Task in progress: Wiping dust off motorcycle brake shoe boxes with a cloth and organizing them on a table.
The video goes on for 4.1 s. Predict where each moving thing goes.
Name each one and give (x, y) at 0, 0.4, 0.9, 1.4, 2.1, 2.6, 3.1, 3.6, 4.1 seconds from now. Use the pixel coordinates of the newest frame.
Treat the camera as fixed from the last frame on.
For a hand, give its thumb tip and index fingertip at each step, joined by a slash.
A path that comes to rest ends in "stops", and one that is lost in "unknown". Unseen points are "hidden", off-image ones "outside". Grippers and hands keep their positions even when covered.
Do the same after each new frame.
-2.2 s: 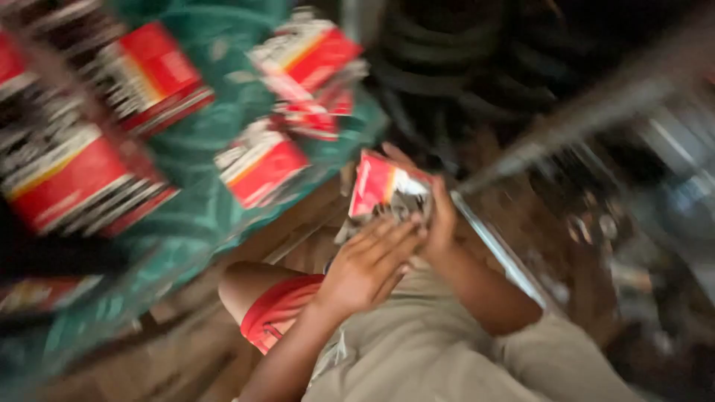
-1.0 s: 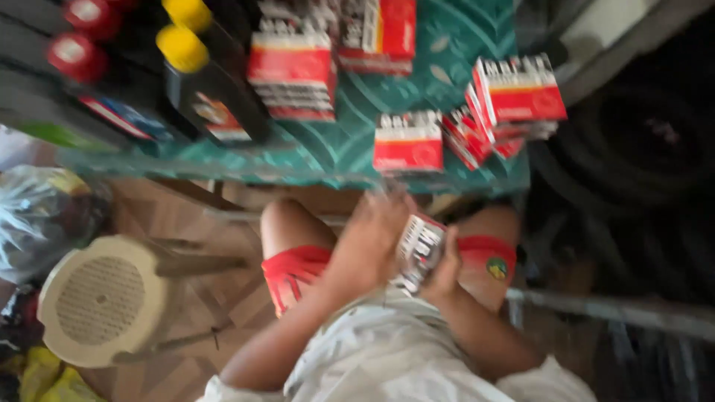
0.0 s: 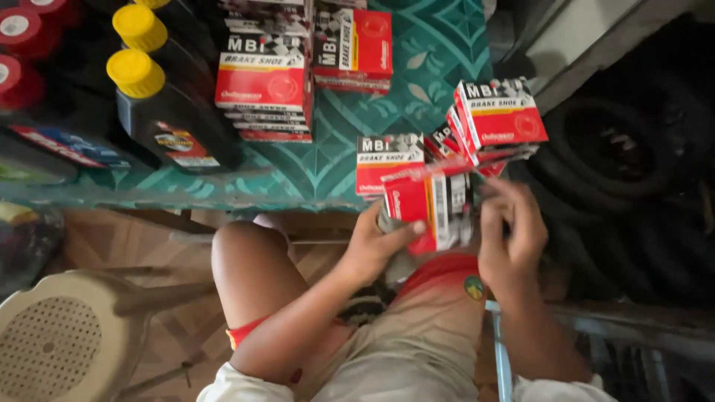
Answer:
grey-brown cloth: (400, 264) (386, 222) (328, 195) (318, 206) (336, 189) (338, 194) (319, 165) (337, 189) (298, 172)
red MBI brake shoe box: (429, 208) (391, 151) (309, 131) outside outside outside hidden hidden hidden
small red MBI brake shoe box: (389, 163) (389, 163) (389, 163) (389, 163) (389, 163) (389, 163) (389, 163) (373, 173) (338, 169)
left hand: (433, 232)/(423, 209) (365, 188)/(371, 160) (271, 140)/(312, 126) (299, 172)/(328, 186) (322, 154)/(350, 172) (324, 163)/(350, 176) (285, 142)/(319, 126) (326, 158)/(344, 137) (310, 178)/(304, 152)
right hand: (484, 198)/(486, 178) (381, 213)/(381, 127) (334, 185)/(291, 97) outside outside outside (397, 111)/(386, 57) (383, 205)/(350, 144) (336, 208)/(310, 140)

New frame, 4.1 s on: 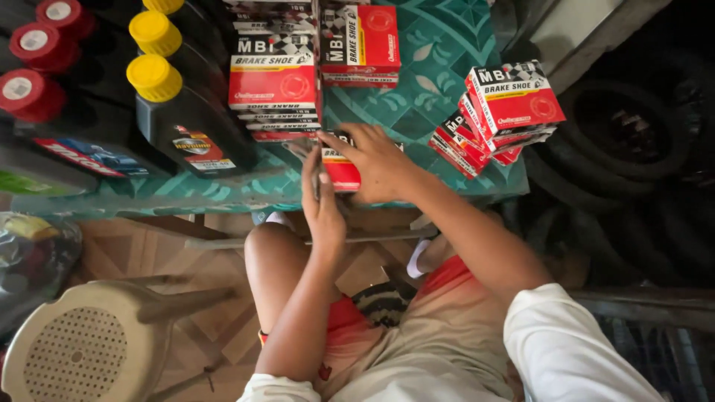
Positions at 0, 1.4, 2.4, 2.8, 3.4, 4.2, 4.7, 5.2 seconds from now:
grey-brown cloth: (314, 168) (387, 246) (364, 118) (320, 144) (334, 179) (361, 175) (370, 188) (363, 187)
small red MBI brake shoe box: (352, 163) (413, 184) (406, 154) (384, 82) (350, 102) stops
left hand: (326, 173)/(318, 147) (361, 227)/(393, 200) (397, 160)/(388, 117) (328, 164)/(327, 136) (369, 188)/(339, 167) (401, 187)/(401, 163) (414, 207)/(414, 179) (416, 200)/(406, 188)
right hand: (352, 202)/(323, 135) (395, 233)/(413, 169) (399, 167)/(416, 113) (383, 116)/(417, 53) (361, 125)/(386, 82) (390, 207)/(407, 138) (392, 210)/(417, 137) (410, 198)/(412, 137)

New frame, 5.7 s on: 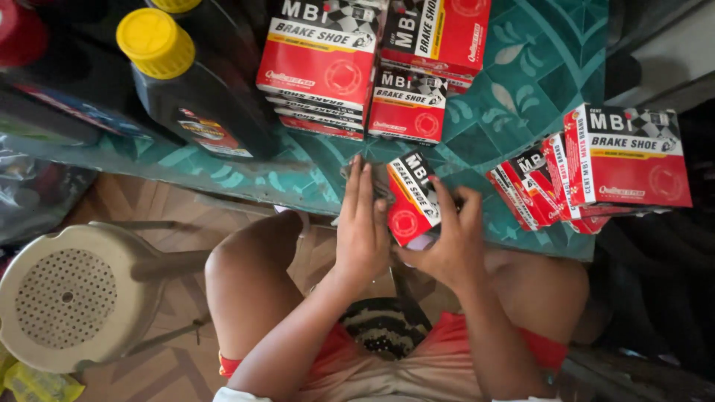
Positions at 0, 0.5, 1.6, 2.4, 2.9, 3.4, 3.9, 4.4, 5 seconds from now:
grey-brown cloth: (360, 184) (380, 209) (408, 210) (412, 210) (363, 188) (395, 214) (368, 217) (372, 235) (392, 205)
small red MBI brake shoe box: (416, 198) (431, 214) (446, 241) (446, 240) (410, 228) (453, 219) (441, 220) (414, 240) (414, 144)
left hand: (381, 203)/(369, 165) (419, 233)/(399, 190) (424, 236)/(413, 179) (409, 234)/(414, 182) (372, 200)/(383, 169) (403, 238)/(400, 196) (425, 263)/(446, 218) (378, 202)/(398, 200) (381, 151)/(395, 176)
right hand: (393, 249)/(434, 180) (412, 262)/(465, 235) (456, 229)/(475, 198) (453, 237)/(472, 209) (441, 251)/(457, 239) (460, 232)/(487, 206) (471, 228)/(468, 204) (452, 220)/(447, 200) (406, 196)/(457, 149)

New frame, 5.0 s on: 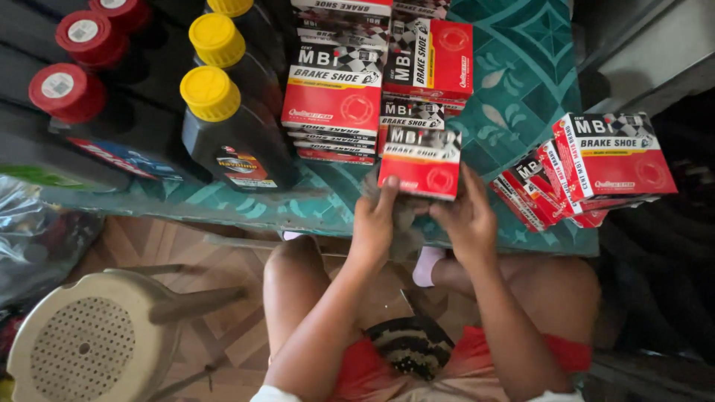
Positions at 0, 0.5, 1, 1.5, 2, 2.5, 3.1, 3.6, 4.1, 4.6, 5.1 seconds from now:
grey-brown cloth: (407, 218) (405, 182) (417, 190) (414, 220) (420, 200) (406, 202) (421, 214) (399, 210) (406, 186) (413, 191) (388, 207)
small red MBI brake shoe box: (420, 161) (416, 120) stops
red MBI brake shoe box: (619, 154) (619, 154) (619, 154) (547, 192) (422, 212) (426, 208) (424, 212) (440, 209) (416, 242) (436, 235) (433, 192)
left hand: (391, 169)/(405, 192) (404, 168)/(424, 190) (423, 183)/(429, 197) (401, 189)/(401, 186) (442, 222)/(414, 182) (450, 225)/(428, 172) (452, 239)/(455, 198) (400, 221)/(397, 215) (369, 202)/(398, 195) (415, 236)/(418, 205) (415, 197)/(413, 195)
right hand: (417, 210)/(459, 162) (420, 152)/(441, 122) (549, 186)/(628, 179) (488, 243)/(581, 184) (425, 262)/(448, 201) (417, 261)/(455, 201) (439, 267)/(462, 192) (425, 264)/(461, 208) (404, 303)/(435, 221) (433, 291)/(439, 228) (450, 216)/(491, 170)

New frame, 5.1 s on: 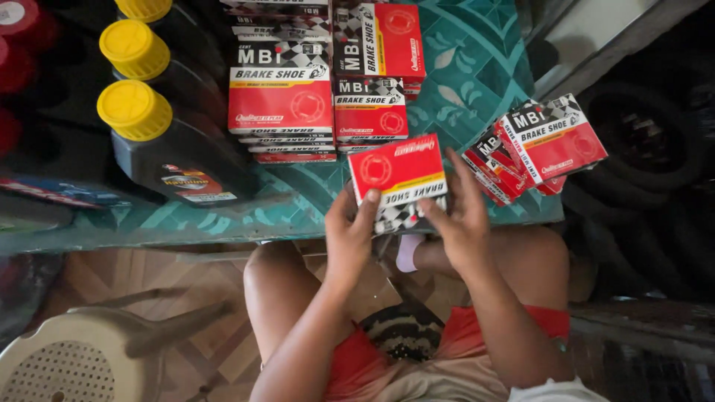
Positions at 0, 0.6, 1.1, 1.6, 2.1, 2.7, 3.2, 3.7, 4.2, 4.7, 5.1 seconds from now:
grey-brown cloth: (355, 205) (377, 193) (381, 199) (379, 203) (403, 193) (466, 185) (411, 169) (413, 188) (392, 184) (411, 176) (379, 161)
red MBI brake shoe box: (399, 183) (470, 70) (452, 105) (454, 101) (458, 107) (458, 107) (459, 117) (447, 127) (432, 122) (438, 121) (438, 121)
red MBI brake shoe box: (554, 136) (554, 136) (554, 136) (554, 136) (554, 136) (554, 136) (584, 141) (584, 142) (586, 145) (553, 196) (436, 199)
left hand: (381, 192)/(380, 189) (387, 203)/(380, 181) (388, 210)/(381, 187) (386, 212)/(382, 193) (410, 201)/(408, 172) (482, 195)/(466, 160) (482, 148)/(497, 106) (463, 155)/(476, 123) (444, 150)/(458, 118) (383, 133)/(396, 132) (432, 169)/(383, 132)
right hand: (419, 205)/(453, 153) (487, 78)/(512, 33) (465, 111)/(489, 74) (416, 130)/(468, 86) (432, 175)/(443, 145) (520, 197)/(622, 151) (555, 194)/(647, 152) (558, 199)/(644, 155) (541, 192)/(661, 159) (521, 269)/(613, 181) (428, 243)/(463, 183)

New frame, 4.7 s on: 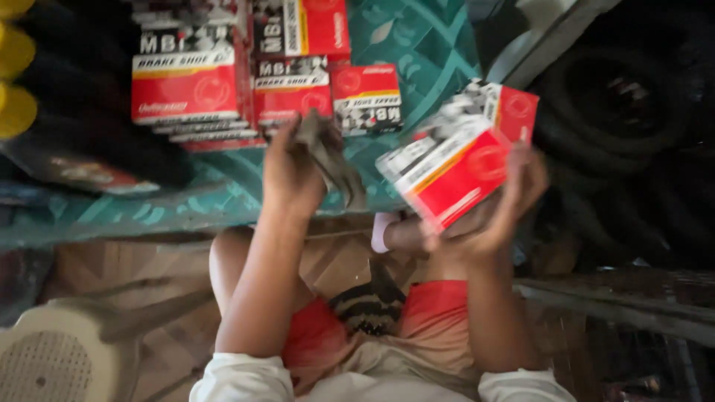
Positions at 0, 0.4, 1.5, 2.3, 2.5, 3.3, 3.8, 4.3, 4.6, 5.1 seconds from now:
grey-brown cloth: (330, 156) (288, 143) (329, 173) (344, 173) (351, 175) (363, 197) (324, 180) (340, 166) (346, 153) (349, 161)
red MBI brake shoe box: (449, 170) (362, 179) (357, 176) (362, 199) (367, 205) (385, 202) (385, 199) (386, 142) (382, 106) outside
left hand: (294, 115)/(309, 112) (345, 149)/(287, 113) (358, 219)/(337, 147) (331, 245)/(358, 165) (335, 250)/(369, 171) (390, 214)/(390, 173) (400, 197)/(394, 164) (360, 167)/(336, 130) (372, 162)/(341, 116) (349, 171)/(350, 145)
right hand: (417, 245)/(513, 151) (363, 223)/(382, 161) (381, 212)/(425, 157) (369, 232)/(391, 208) (376, 237)/(394, 218) (373, 262)/(382, 209) (390, 247)/(391, 224) (424, 139)/(420, 125) (413, 120)/(430, 94) outside

